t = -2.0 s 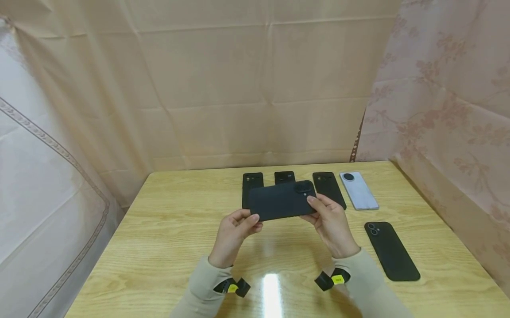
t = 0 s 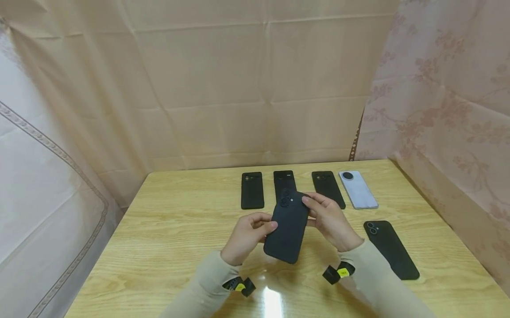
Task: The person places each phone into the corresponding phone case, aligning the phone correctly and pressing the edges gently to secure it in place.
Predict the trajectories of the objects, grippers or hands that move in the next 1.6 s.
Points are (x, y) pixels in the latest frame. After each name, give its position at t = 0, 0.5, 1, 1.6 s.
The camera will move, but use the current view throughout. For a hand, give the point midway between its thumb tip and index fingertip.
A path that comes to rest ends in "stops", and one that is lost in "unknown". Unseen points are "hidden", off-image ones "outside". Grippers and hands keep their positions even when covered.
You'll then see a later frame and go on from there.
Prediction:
phone in black case: (288, 227) (288, 222) (298, 229) (314, 231)
left hand: (278, 222) (279, 224) (288, 231) (304, 235)
right hand: (301, 199) (303, 216) (311, 223) (326, 222)

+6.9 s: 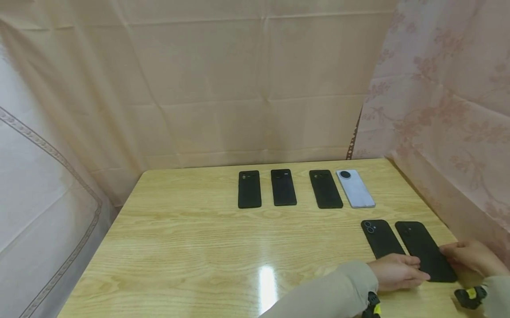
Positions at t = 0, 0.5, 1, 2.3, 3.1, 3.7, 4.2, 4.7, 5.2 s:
left hand: (425, 270) (404, 252) (351, 220) (242, 187) (246, 193) (246, 193) (246, 194) (252, 196) (249, 200)

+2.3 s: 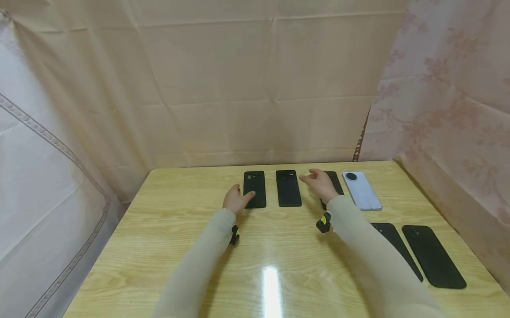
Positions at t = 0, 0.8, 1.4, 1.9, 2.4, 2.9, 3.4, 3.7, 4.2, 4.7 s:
black phone case: (254, 189) (254, 189) (255, 189) (254, 191) (254, 190) (251, 194) (245, 201) (243, 205) (239, 211) (238, 215)
dark blue-gray phone with round camera: (288, 188) (288, 188) (289, 188) (288, 189) (288, 188) (289, 192) (291, 198) (292, 202) (297, 210) (303, 217)
left hand: (247, 188) (251, 193) (251, 193) (251, 195) (257, 197) (253, 200) (247, 206) (244, 209) (240, 214) (238, 217)
right hand: (306, 172) (295, 187) (293, 190) (291, 191) (285, 194) (287, 198) (291, 204) (292, 210) (299, 212) (305, 222)

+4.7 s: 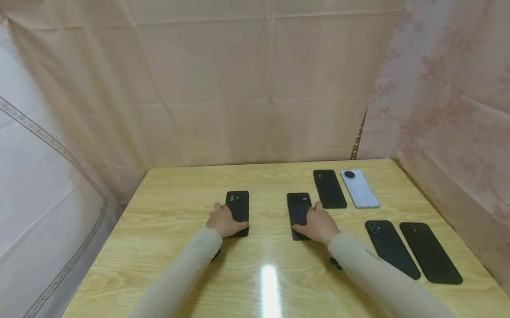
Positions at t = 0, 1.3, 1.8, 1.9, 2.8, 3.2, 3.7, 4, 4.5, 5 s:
black phone case: (237, 214) (235, 221) (233, 228) (233, 230) (233, 241) stops
dark blue-gray phone with round camera: (301, 216) (304, 223) (311, 232) (313, 234) (321, 242) stops
left hand: (237, 216) (235, 224) (233, 230) (233, 231) (233, 242) (232, 241) (234, 239) stops
right hand: (304, 220) (304, 227) (311, 235) (313, 237) (319, 245) (319, 235) (317, 234) (317, 233) (319, 233) (321, 239)

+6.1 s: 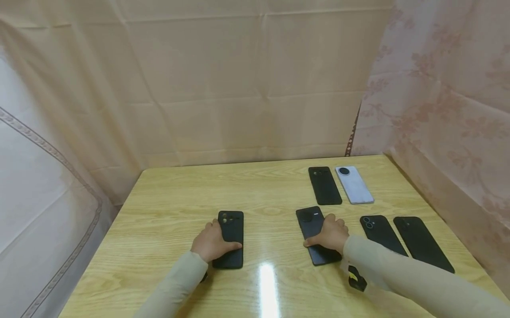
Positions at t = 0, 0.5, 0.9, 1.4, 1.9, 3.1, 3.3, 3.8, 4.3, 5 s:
black phone case: (229, 239) (230, 239) (230, 238) (231, 236) (233, 230) (255, 213) (263, 211) (272, 210) (276, 210) (277, 210)
dark blue-gray phone with round camera: (317, 235) (317, 233) (317, 230) (318, 230) (315, 219) (293, 208) (290, 208) (291, 210) hidden hidden
left hand: (229, 232) (227, 231) (225, 229) (226, 225) (227, 218) (248, 201) (255, 200) (263, 199) (268, 199) (268, 200)
right hand: (317, 234) (318, 229) (320, 222) (321, 219) (321, 208) (303, 194) (299, 195) (292, 197) (289, 198) (287, 197)

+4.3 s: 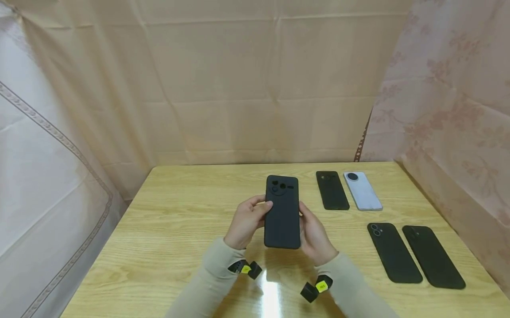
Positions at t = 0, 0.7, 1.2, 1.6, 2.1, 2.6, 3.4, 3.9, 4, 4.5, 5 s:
left hand: (274, 200) (274, 201) (272, 201) (270, 202) (268, 203) (269, 202) (268, 201) (266, 185) stops

